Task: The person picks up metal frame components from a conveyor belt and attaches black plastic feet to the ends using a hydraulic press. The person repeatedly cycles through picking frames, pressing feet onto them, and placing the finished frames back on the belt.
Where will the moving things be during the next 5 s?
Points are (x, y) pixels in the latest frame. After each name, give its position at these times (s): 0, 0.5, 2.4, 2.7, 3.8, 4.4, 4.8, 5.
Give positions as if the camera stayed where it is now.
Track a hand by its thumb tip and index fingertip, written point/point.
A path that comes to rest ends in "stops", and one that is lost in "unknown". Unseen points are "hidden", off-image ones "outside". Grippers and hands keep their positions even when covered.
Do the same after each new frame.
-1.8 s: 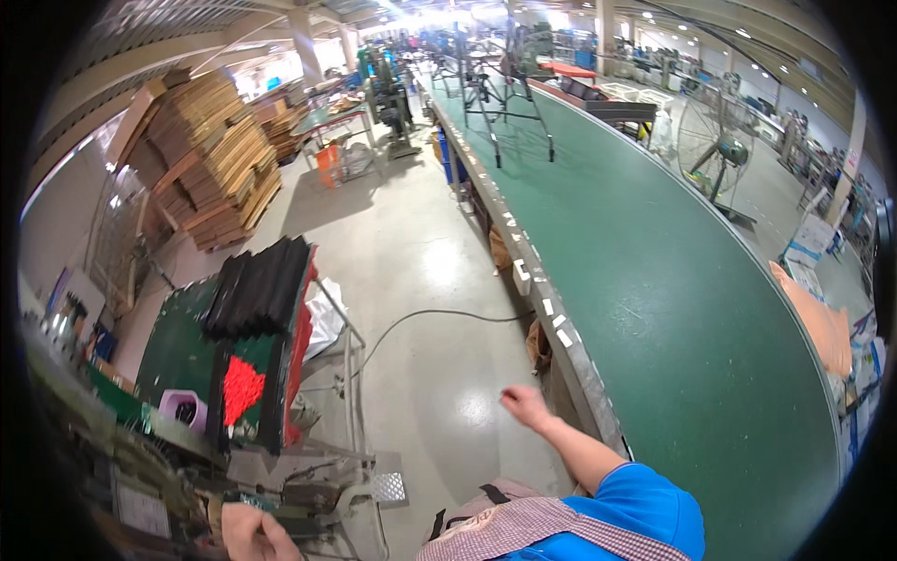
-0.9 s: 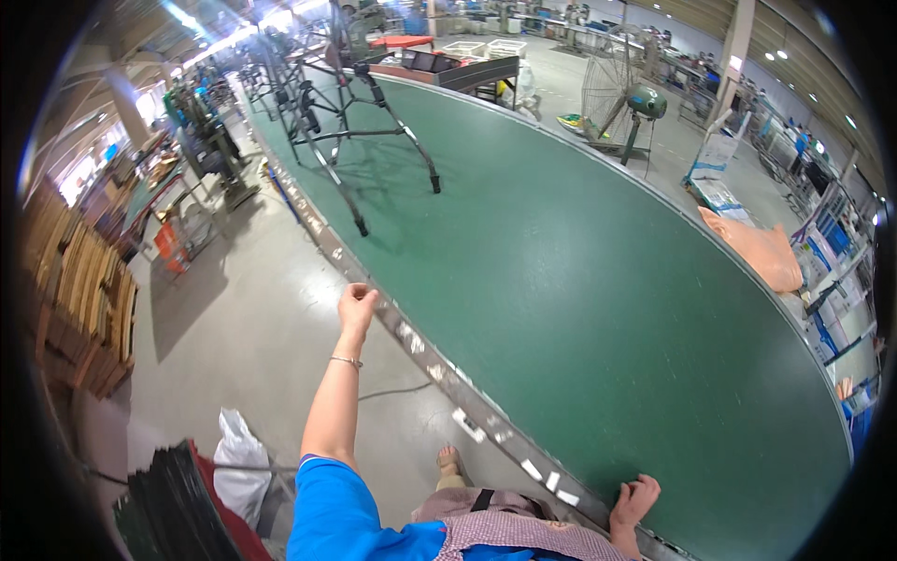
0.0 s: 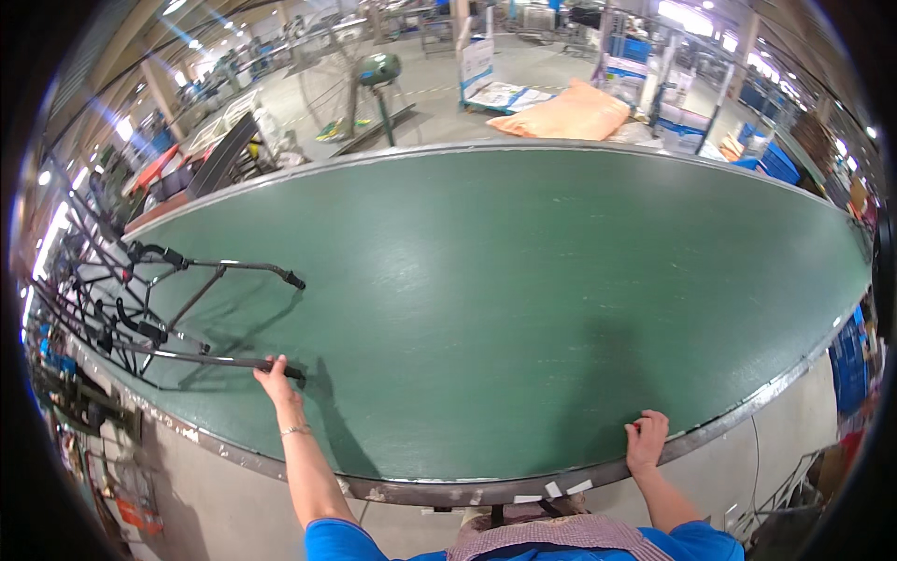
black metal stroller frame: (147, 302) (508, 407) (613, 297) (697, 331) hidden hidden hidden hidden
left hand: (281, 357)/(264, 356) (575, 391)/(532, 366) (165, 406)/(182, 388) (205, 370)/(232, 387) unknown
right hand: (629, 428)/(640, 425) (635, 425)/(640, 422) (800, 321)/(791, 331) (793, 375)/(785, 383) unknown

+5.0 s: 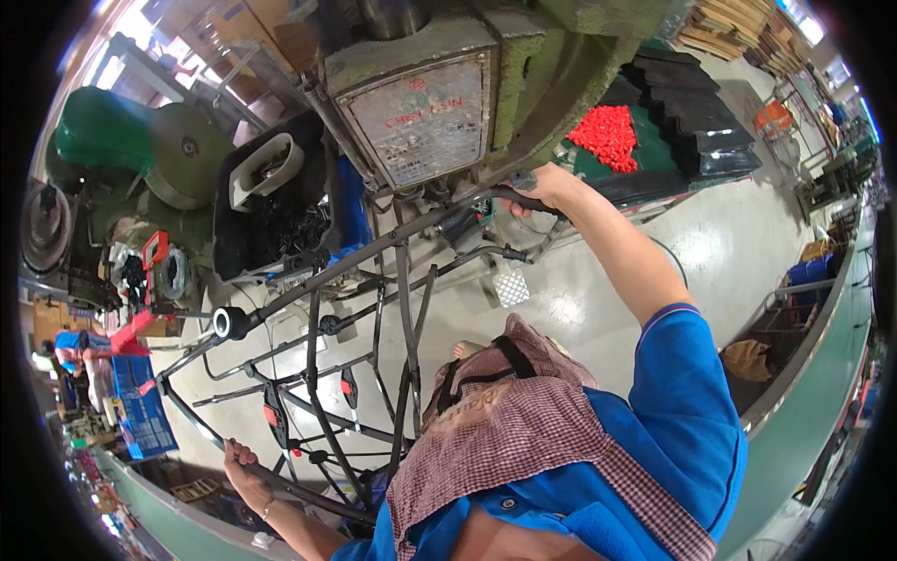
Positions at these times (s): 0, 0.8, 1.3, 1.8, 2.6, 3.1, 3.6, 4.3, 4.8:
black metal stroller frame: (336, 372) (341, 365) (342, 368) (346, 366) (338, 368) (314, 375) (327, 419) (248, 451) (255, 419)
long black plastic strip: (460, 230) (460, 230) (460, 230) (460, 230) (462, 230) (488, 218) (481, 285) (262, 143) (275, 286)
left hand: (223, 439)/(232, 442) (231, 433)/(238, 443) (236, 443)/(244, 451) (236, 440)/(244, 447) (232, 437)/(239, 444) (242, 439)/(247, 447) (256, 478)/(259, 483) (276, 446)/(284, 449) (175, 396)/(155, 391)
right hand: (491, 177)/(490, 183) (469, 195)/(472, 184) (450, 218)/(460, 199) (493, 206)/(515, 200) (455, 287)/(470, 271) (418, 329)/(419, 324) (436, 362)/(433, 365) (218, 401)/(224, 401) (222, 375)/(236, 377)

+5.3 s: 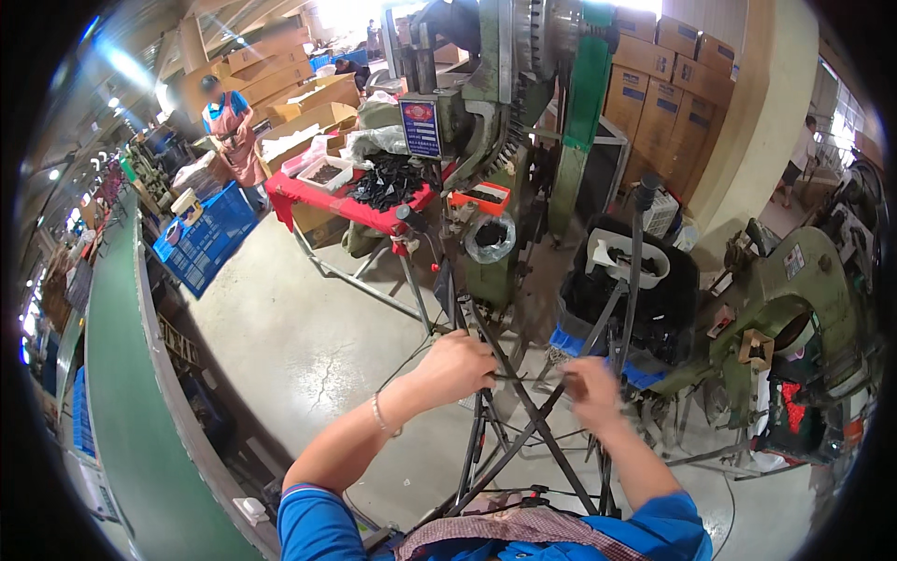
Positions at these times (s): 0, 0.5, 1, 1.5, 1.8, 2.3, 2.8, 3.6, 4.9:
black metal stroller frame: (540, 421) (509, 410) (523, 421) (518, 411) (524, 400) (513, 355) (493, 306) (506, 310) (530, 473)
long black plastic strip: (530, 365) (517, 336) (490, 283) (466, 281) (458, 280) (467, 295) (489, 312) (479, 323) hidden
left hand: (490, 381)/(486, 372) (445, 319)/(438, 309) (426, 253)/(430, 250) (448, 215)/(450, 211) (450, 213)/(453, 207) (445, 221)/(450, 224) (425, 204)/(432, 203) (425, 225)/(426, 215) (431, 324)/(444, 318)
right hand: (570, 381)/(568, 371) (590, 444)/(584, 448) (639, 489)/(628, 508) (614, 522)/(607, 542) (592, 501)/(586, 519) (575, 465)/(570, 481) (573, 411)/(568, 427) (571, 401)/(571, 423) (470, 454)/(479, 470)

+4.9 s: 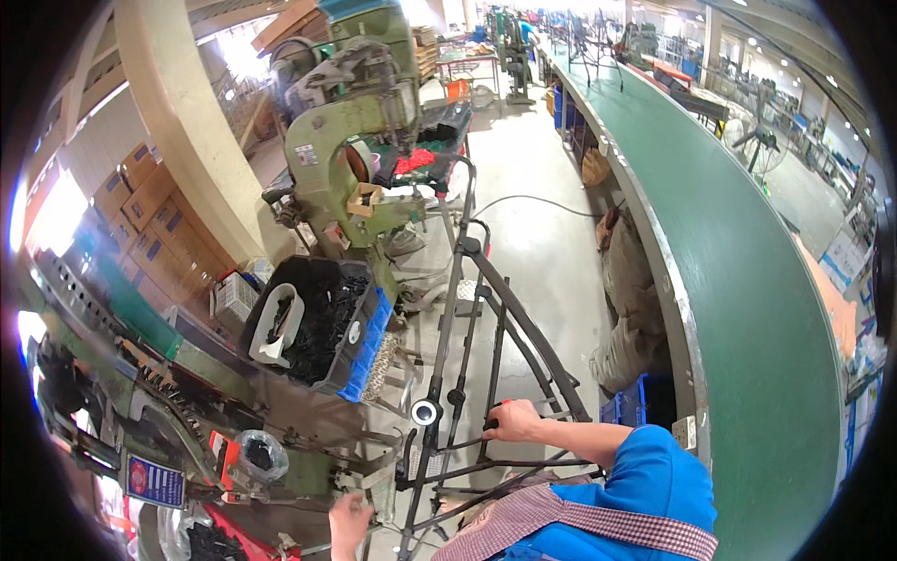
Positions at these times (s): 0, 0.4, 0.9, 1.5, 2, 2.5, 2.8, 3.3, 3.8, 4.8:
black metal stroller frame: (484, 379) (494, 374) (452, 558) outside outside hidden hidden hidden hidden hidden
small black triangular plastic piece: hidden hidden hidden hidden hidden hidden hidden hidden outside (316, 551)
left hand: (369, 510)/(359, 499) (401, 285)/(414, 263) unknown
right hand: (485, 436)/(497, 424) (521, 497)/(529, 485) (521, 551)/(527, 546) outside (484, 548)/(479, 542) (323, 465)/(319, 458) (286, 455)/(284, 448) (298, 424)/(295, 419) (291, 428)/(289, 427) (267, 480)/(268, 479)

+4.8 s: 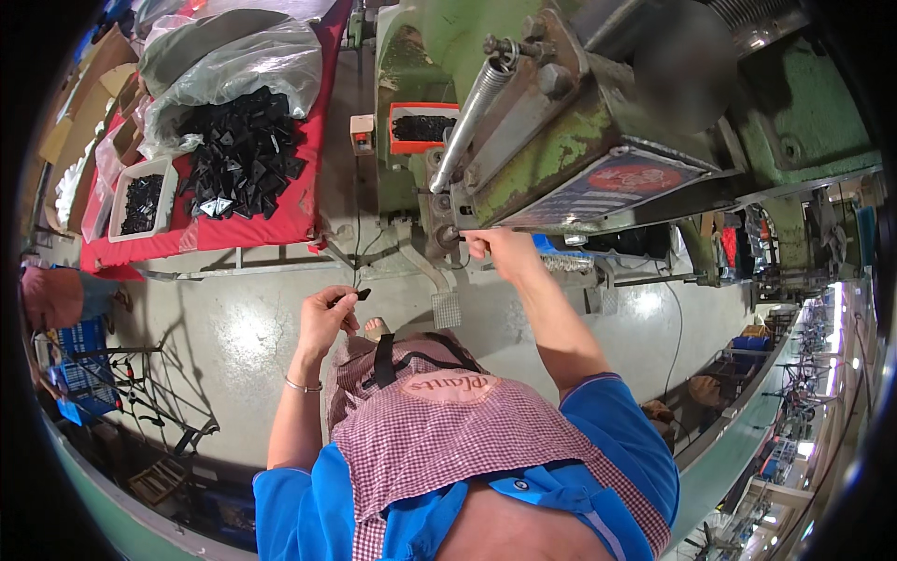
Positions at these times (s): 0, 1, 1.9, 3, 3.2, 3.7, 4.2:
small black triangular plastic piece: (359, 295) (410, 263) hidden hidden hidden hidden hidden
small black plastic foot: hidden hidden hidden hidden (623, 210) (685, 282) (716, 308)
left hand: (353, 295)/(358, 295) (399, 257)/(403, 264) (453, 280)/(452, 279) (608, 227)/(608, 227) (620, 213)/(625, 209) (683, 286)/(685, 281) (716, 310)/(716, 305)
right hand: (466, 230)/(468, 232) (491, 177)/(492, 174) (568, 259)/(564, 258) (715, 333)/(714, 332) (738, 298)/(738, 297) (734, 281)/(731, 283) (722, 278)/(720, 273)

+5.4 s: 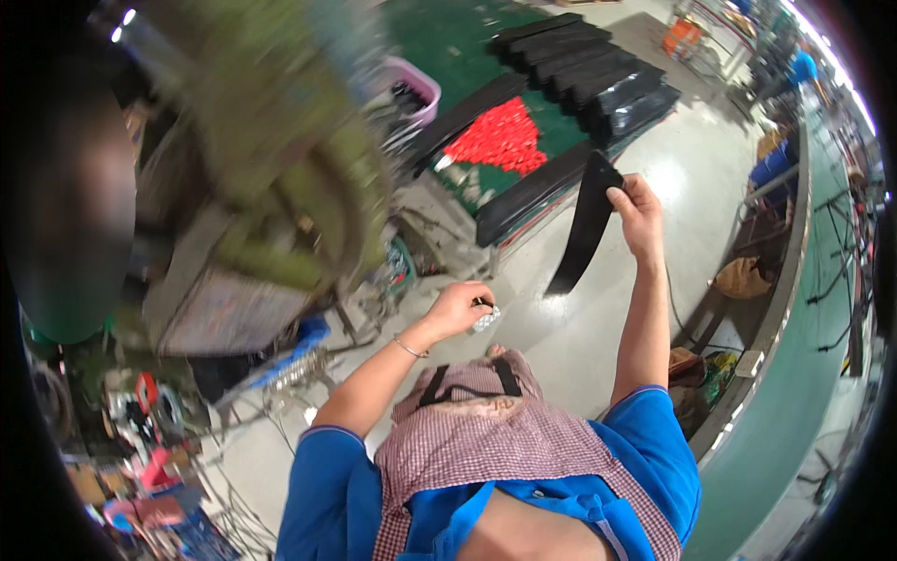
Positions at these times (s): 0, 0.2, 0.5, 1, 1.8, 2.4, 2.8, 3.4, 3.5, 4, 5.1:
black metal stroller frame: (837, 266) (837, 266) (837, 266) (837, 266) (837, 266) (837, 266) (837, 266) (837, 266) (837, 266) (837, 266) (871, 314)
long black plastic strip: (586, 224) (532, 294) (462, 342) (410, 360) (405, 336) (389, 318) (401, 325) (400, 328) (400, 328) hidden hidden
small black plastic foot: (484, 303) (433, 349) (349, 329) (355, 290) hidden hidden hidden hidden hidden hidden hidden
small red plastic piece: hidden hidden hidden hidden hidden (535, 158) (535, 177) hidden hidden hidden hidden
left hand: (485, 310)/(488, 303) (436, 347)/(439, 337) (355, 326)/(358, 320) (364, 288)/(369, 285) (349, 309)/(347, 305) (343, 321)/(336, 309) (342, 308)/(341, 305) (446, 337)/(447, 342) (486, 332)/(485, 336) (645, 390)/(642, 389) (715, 305)/(712, 306)
right hand: (607, 194)/(609, 180) (535, 261)/(534, 242) (465, 335)/(458, 316) (403, 342)/(396, 320) (443, 245)/(447, 228) (540, 157)/(542, 156) (531, 188)/(532, 187) (639, 394)/(638, 387) (657, 417)/(656, 410) (682, 499)/(682, 498) (799, 376)/(796, 373)

